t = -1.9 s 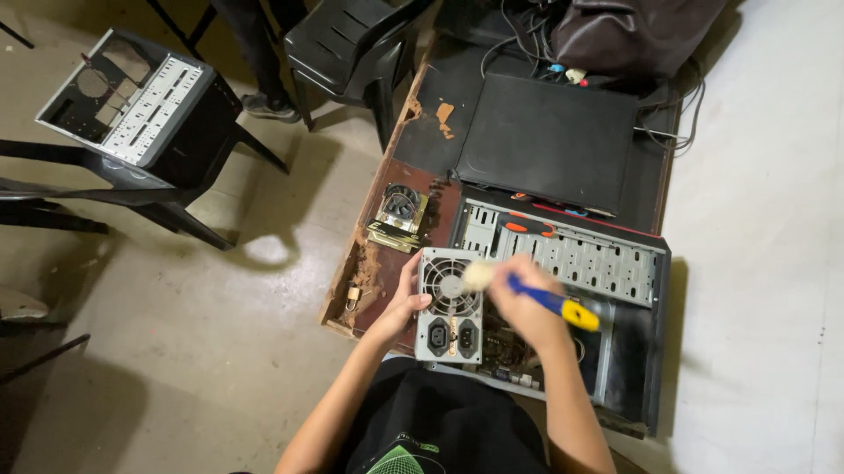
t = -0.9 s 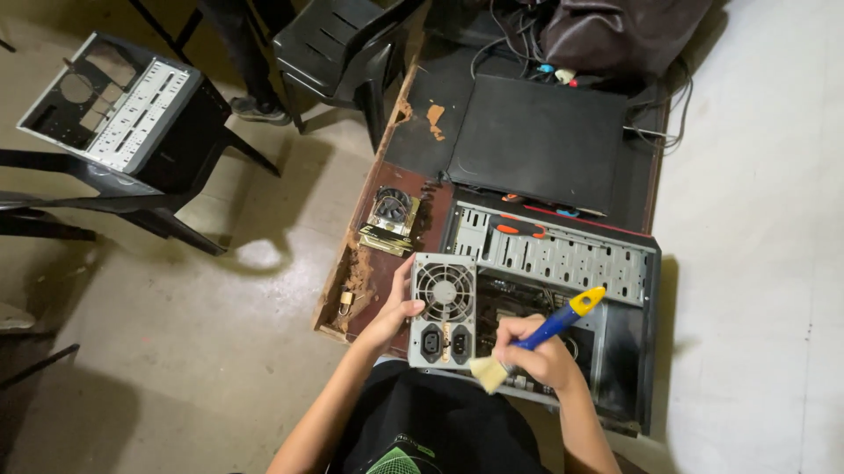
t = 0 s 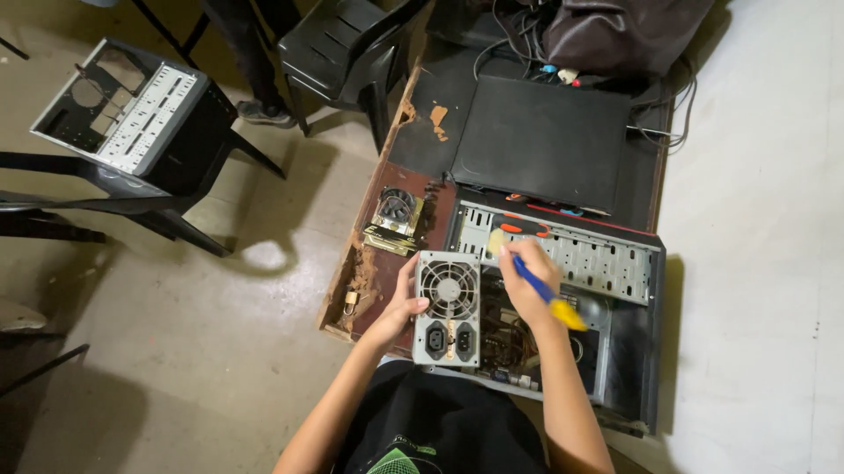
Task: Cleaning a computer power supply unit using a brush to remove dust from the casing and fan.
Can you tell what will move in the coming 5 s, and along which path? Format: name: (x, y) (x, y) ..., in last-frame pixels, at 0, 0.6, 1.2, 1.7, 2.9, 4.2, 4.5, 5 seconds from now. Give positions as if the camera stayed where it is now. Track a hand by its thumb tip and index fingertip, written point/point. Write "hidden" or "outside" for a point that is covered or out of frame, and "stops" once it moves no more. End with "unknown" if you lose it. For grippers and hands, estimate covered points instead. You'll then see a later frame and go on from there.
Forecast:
grey metal power supply unit: (447, 308) (447, 307) (448, 308) (446, 306) (427, 303) (417, 300) stops
blue and yellow paintbrush: (534, 280) (512, 293) (500, 298) (494, 275) (550, 286) (510, 302) (525, 309) (526, 330)
left hand: (430, 296)/(421, 248) (437, 300)/(425, 250) (432, 294)/(421, 245) (429, 298)/(421, 250) (407, 295)/(416, 256) (390, 286)/(421, 288) stops
right hand: (504, 249)/(507, 253) (482, 262)/(481, 270) (451, 301)/(453, 304) (452, 259)/(455, 259) (509, 267)/(507, 271) (475, 290)/(469, 294) (490, 297)/(484, 297) (483, 318)/(482, 318)

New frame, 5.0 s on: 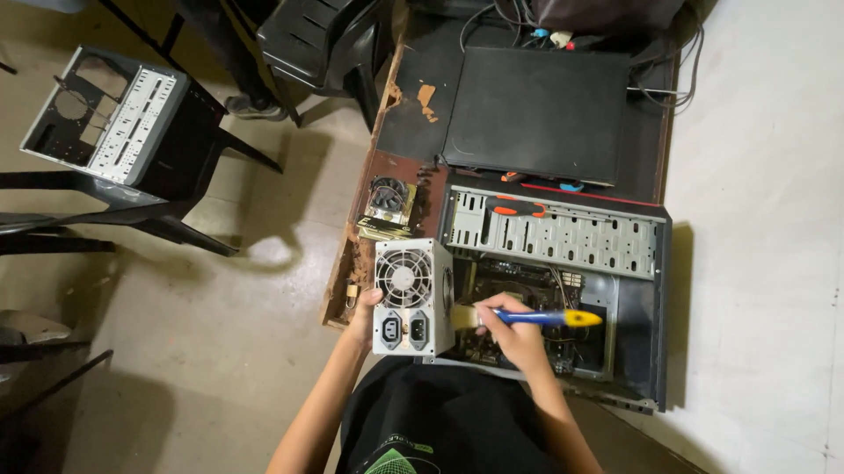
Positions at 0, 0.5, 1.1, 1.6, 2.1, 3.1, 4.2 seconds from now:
blue and yellow paintbrush: (524, 317) (524, 320) (522, 299) (514, 282) (527, 266) (512, 259) (506, 282)
right hand: (478, 308)/(477, 307) (474, 311)/(474, 308) (485, 286)/(478, 281) (487, 268)/(479, 264) (501, 247)/(489, 244) (482, 254)/(480, 259) (472, 273)/(466, 279)

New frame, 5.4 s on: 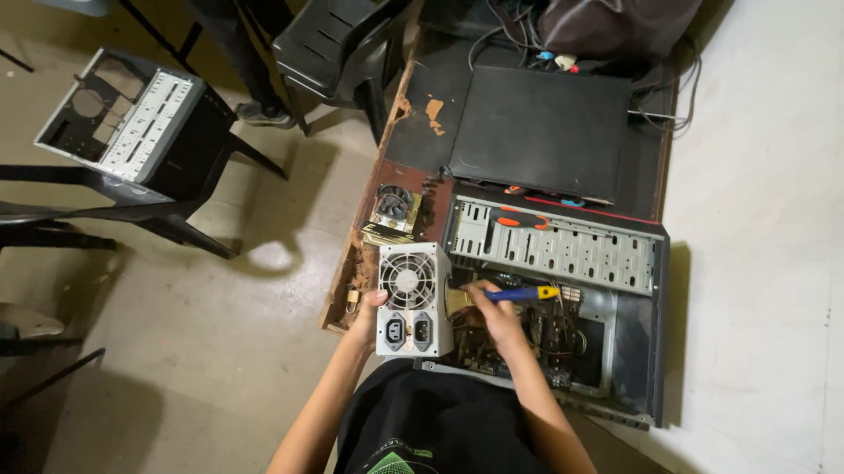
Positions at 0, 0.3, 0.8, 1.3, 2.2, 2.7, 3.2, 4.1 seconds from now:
grey metal power supply unit: (413, 299) (415, 299) (417, 299) (418, 300) (416, 299) (413, 297) (412, 296) (463, 306)
blue and yellow paintbrush: (501, 295) (518, 288) (495, 283) (510, 287) (524, 301) (491, 337) (477, 339) (519, 310)
left hand: (385, 278)/(418, 282) (391, 289)/(415, 278) (392, 287)/(418, 279) (393, 290)/(417, 284) (389, 283)/(419, 279) (384, 274)/(419, 282) (383, 291)/(413, 283) (431, 299)/(450, 235)
right hand: (470, 291)/(469, 288) (513, 270)/(484, 267) (486, 265)/(457, 277) (504, 265)/(484, 271) (489, 284)/(482, 289) (482, 312)/(475, 326) (459, 336)/(461, 323) (515, 329)/(509, 273)

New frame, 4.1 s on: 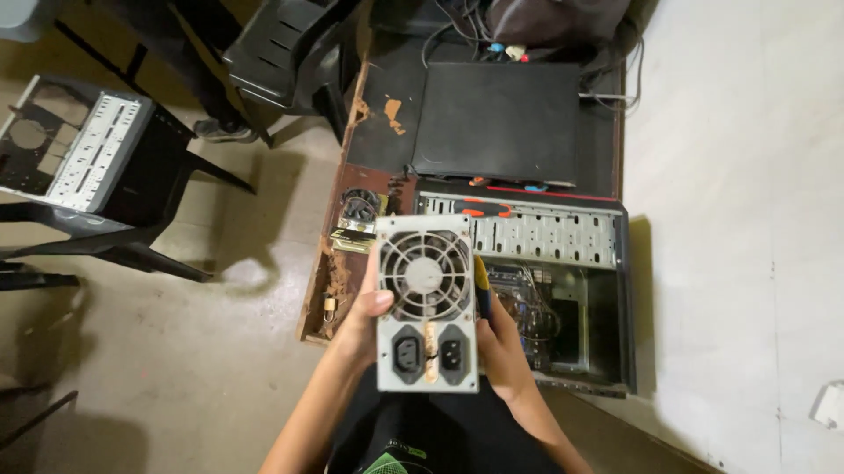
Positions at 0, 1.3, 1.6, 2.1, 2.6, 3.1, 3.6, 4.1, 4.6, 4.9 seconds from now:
grey metal power supply unit: (426, 303) (492, 321) (479, 314) (441, 303) (434, 291) (434, 293) (432, 288) (431, 287) (430, 281) (431, 281)
blue and yellow paintbrush: (483, 300) hidden hidden (510, 297) (496, 272) (493, 272) (490, 268) (495, 275) (490, 273) (501, 277)
left hand: (389, 300)/(408, 233) (445, 356)/(448, 246) (430, 318)/(436, 272) (404, 312)/(401, 289) (412, 327)/(376, 280) (409, 372)/(374, 262) (404, 304)/(369, 245) (415, 338)/(373, 263) (420, 335)/(375, 276) (419, 334)/(373, 275)
right hand: (478, 320)/(471, 265) (502, 262)/(484, 249) (529, 261)/(504, 258) (498, 306)/(477, 285) (464, 285)/(469, 269) (464, 286)/(462, 279) (456, 274)/(466, 267) (467, 274)/(469, 272) (456, 260)/(472, 263) (488, 261)/(483, 272)

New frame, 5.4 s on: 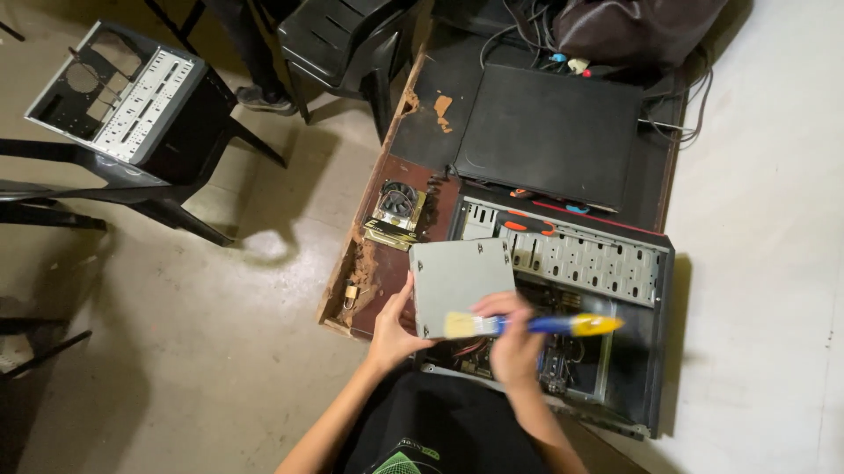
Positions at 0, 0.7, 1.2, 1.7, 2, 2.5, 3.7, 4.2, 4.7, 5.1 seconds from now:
blue and yellow paintbrush: (530, 325) (553, 292) (564, 288) (571, 306) (480, 335) (547, 323) (595, 316) (499, 311) (478, 304) (558, 290)
left hand: (439, 339)/(406, 275) (453, 340)/(407, 272) (457, 330)/(405, 272) (455, 331)/(406, 275) (449, 334)/(406, 280) (452, 331)/(408, 279) (432, 343)/(412, 242) (432, 341)/(405, 242) (429, 346)/(409, 246) (430, 348)/(409, 246)
right hand: (529, 314)/(479, 319) (557, 271)/(516, 265) (571, 270)/(526, 267) (558, 282)/(534, 282) (440, 335)/(445, 326) (497, 313)/(503, 306) (571, 296)/(560, 285) (469, 306)/(469, 301) (436, 312)/(444, 299) (547, 278)/(550, 273)

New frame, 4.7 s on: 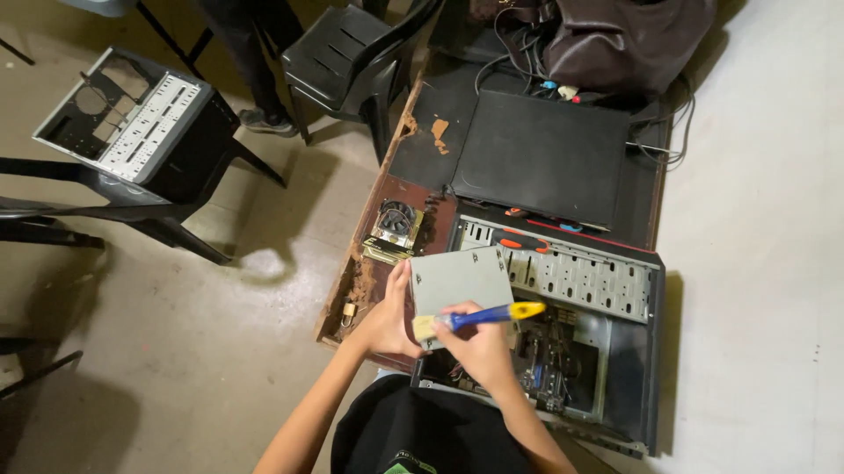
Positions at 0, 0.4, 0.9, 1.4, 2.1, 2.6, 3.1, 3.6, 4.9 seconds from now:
blue and yellow paintbrush: (476, 317) (554, 304) (527, 304) (476, 302) (477, 288) (472, 292) (550, 270) (537, 252) (508, 260)
right hand: (434, 326)/(442, 312) (543, 292)/(546, 287) (508, 293)/(508, 289) (448, 293)/(451, 286) (450, 279)/(455, 276) (437, 275)/(441, 274) (517, 254)/(521, 251) (508, 257)/(511, 252) (482, 265)/(486, 269)

